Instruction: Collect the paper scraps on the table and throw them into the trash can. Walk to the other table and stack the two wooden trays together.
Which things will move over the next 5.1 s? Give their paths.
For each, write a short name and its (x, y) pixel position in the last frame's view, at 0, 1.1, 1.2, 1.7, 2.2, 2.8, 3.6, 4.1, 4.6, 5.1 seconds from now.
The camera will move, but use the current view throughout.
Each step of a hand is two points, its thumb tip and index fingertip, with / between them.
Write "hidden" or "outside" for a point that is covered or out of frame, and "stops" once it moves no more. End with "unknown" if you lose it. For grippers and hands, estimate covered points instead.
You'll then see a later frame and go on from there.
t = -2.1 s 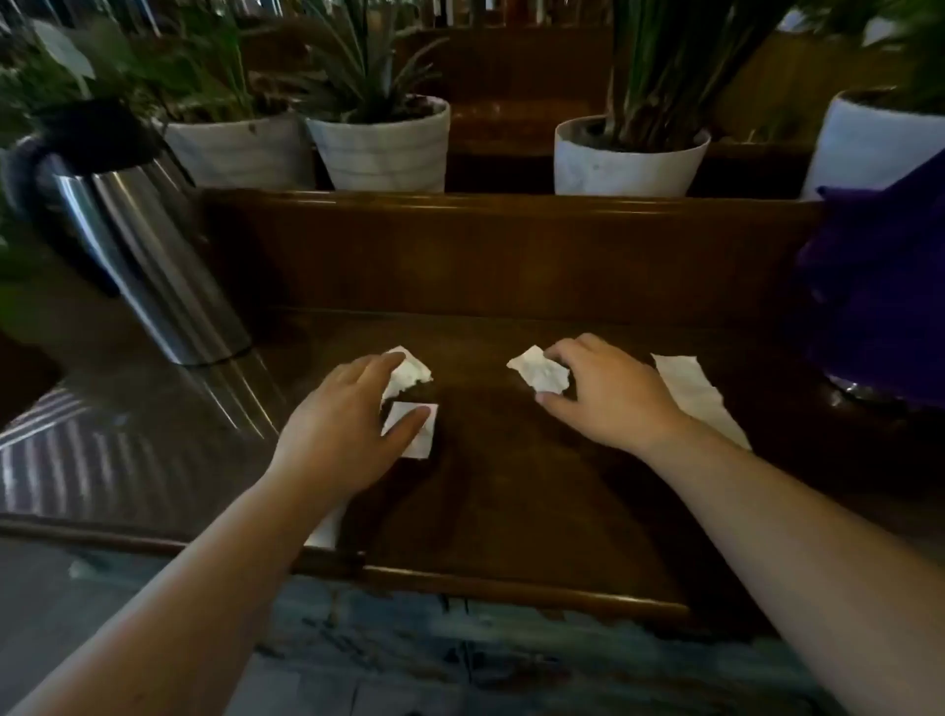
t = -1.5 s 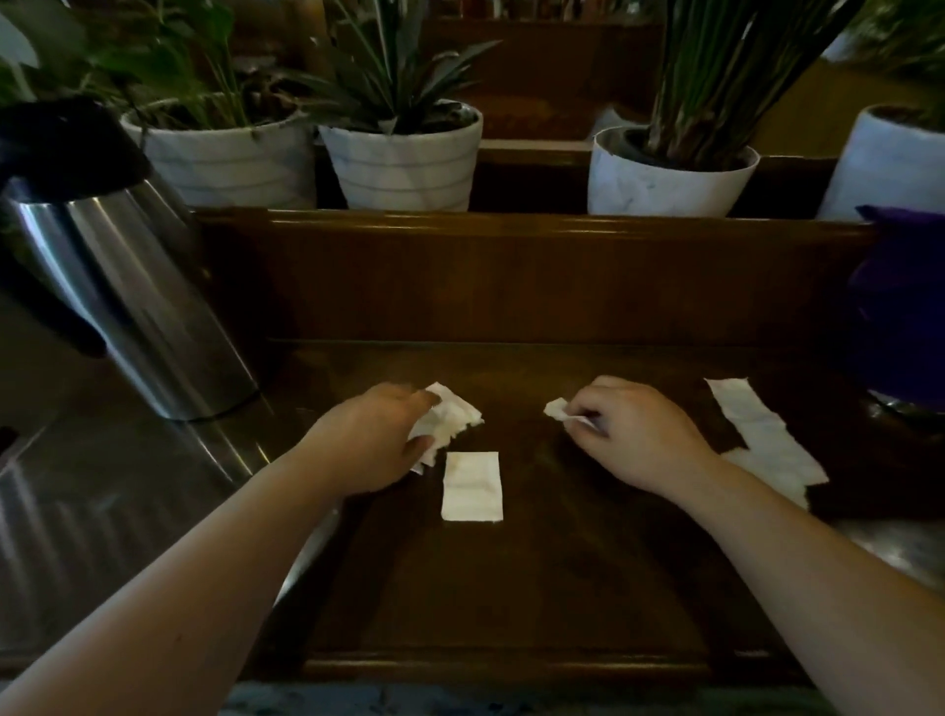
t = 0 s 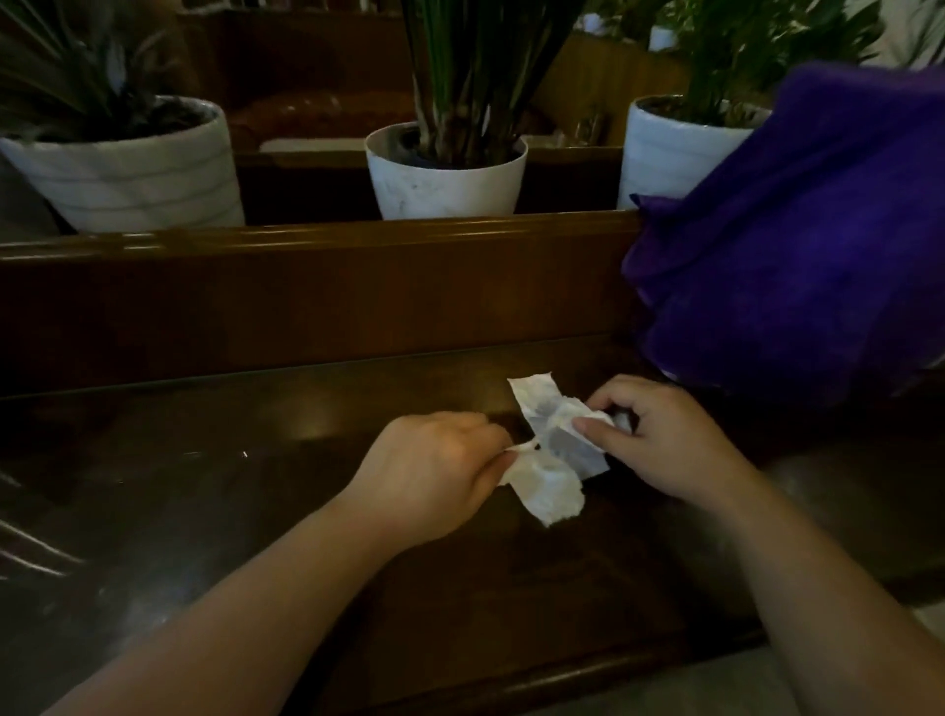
crumpled white paper scrap: (517, 447) (550, 477) (552, 479) (604, 598) outside outside outside outside hidden hidden
small crumpled white tissue: (579, 419) (586, 431) (600, 439) (735, 615) outside outside outside hidden hidden hidden
long white paper strip: (552, 440) (578, 449) (594, 460) (717, 647) outside outside outside hidden hidden hidden
left hand: (517, 452)/(514, 451) (551, 490)/(527, 488) (550, 496)/(528, 489) (592, 606)/(580, 587) outside outside outside outside outside outside
right hand: (575, 421)/(575, 420) (570, 446)/(580, 444) (586, 451)/(591, 449) (718, 621)/(730, 628) outside outside outside outside outside outside

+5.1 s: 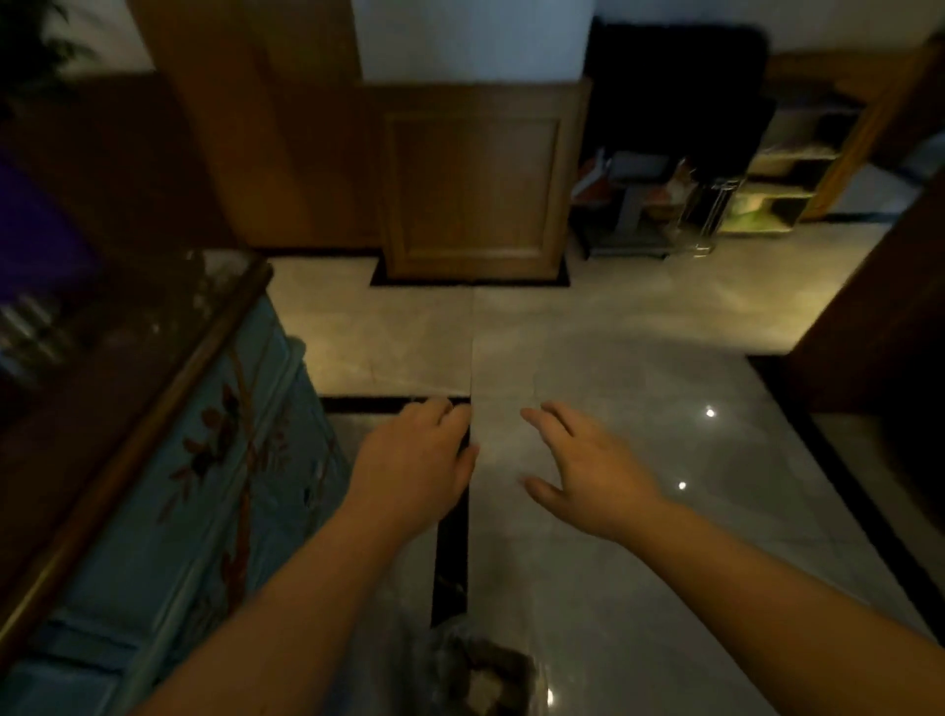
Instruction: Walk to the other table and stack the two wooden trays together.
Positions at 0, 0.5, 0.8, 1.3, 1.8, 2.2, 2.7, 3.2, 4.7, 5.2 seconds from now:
left hand: (467, 469)/(458, 433) (910, 519)/(900, 433) outside unknown
right hand: (518, 475)/(524, 404) outside unknown

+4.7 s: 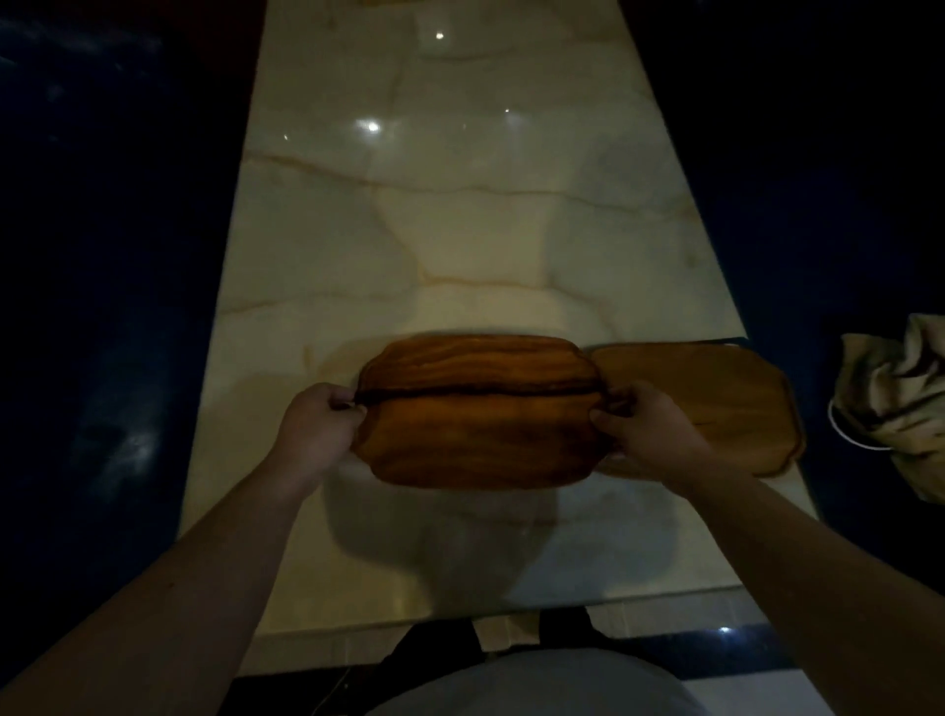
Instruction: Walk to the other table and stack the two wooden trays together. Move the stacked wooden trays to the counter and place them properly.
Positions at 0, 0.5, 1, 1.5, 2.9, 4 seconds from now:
wooden tray with dark stripe: (481, 410) (636, 395) (684, 409) (694, 407) (377, 574) hidden
left hand: (365, 408)/(361, 402) (511, 376)/(506, 369) (587, 402)/(563, 393) (596, 400)/(572, 387) outside unknown
right hand: (590, 410)/(598, 400) (746, 367)/(736, 351) (779, 395)/(787, 391) (793, 394)/(798, 382) (539, 371)/(486, 363) unknown

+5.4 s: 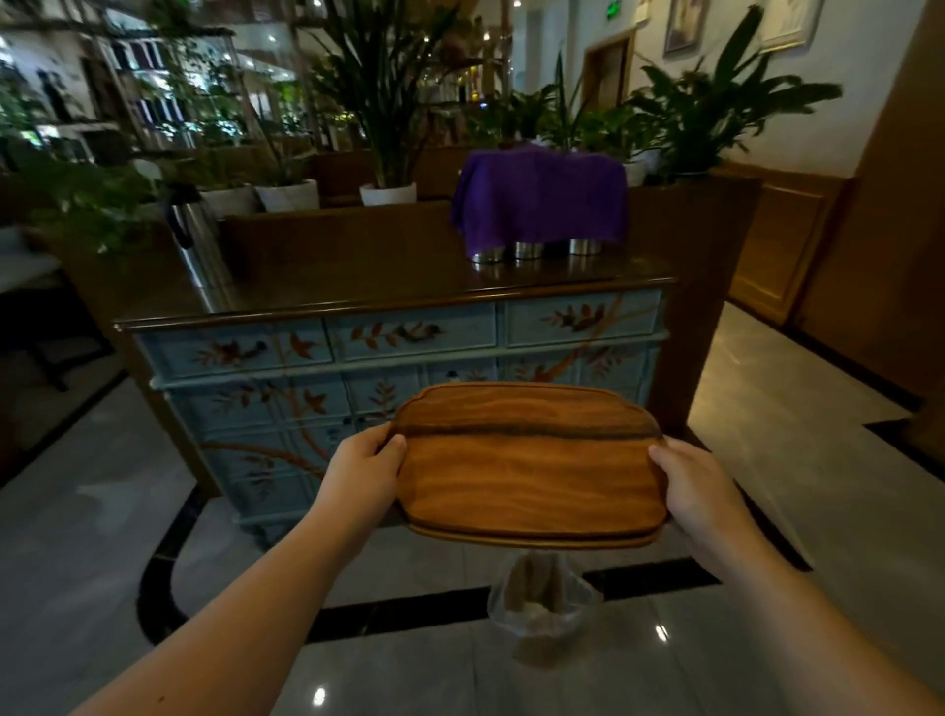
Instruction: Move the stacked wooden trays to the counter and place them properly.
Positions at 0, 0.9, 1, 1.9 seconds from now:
wooden tray with dark stripe: (527, 461) (378, 281) (365, 275) (361, 262)
plain wooden tray: (527, 542) (382, 313) (368, 305) (362, 282)
left hand: (400, 429)/(421, 431) (304, 277)/(309, 277) (298, 270)/(305, 270) (314, 259)/(318, 261)
right hand: (651, 435)/(620, 439) (436, 265)/(439, 283) (426, 262)/(423, 277) (404, 252)/(401, 264)

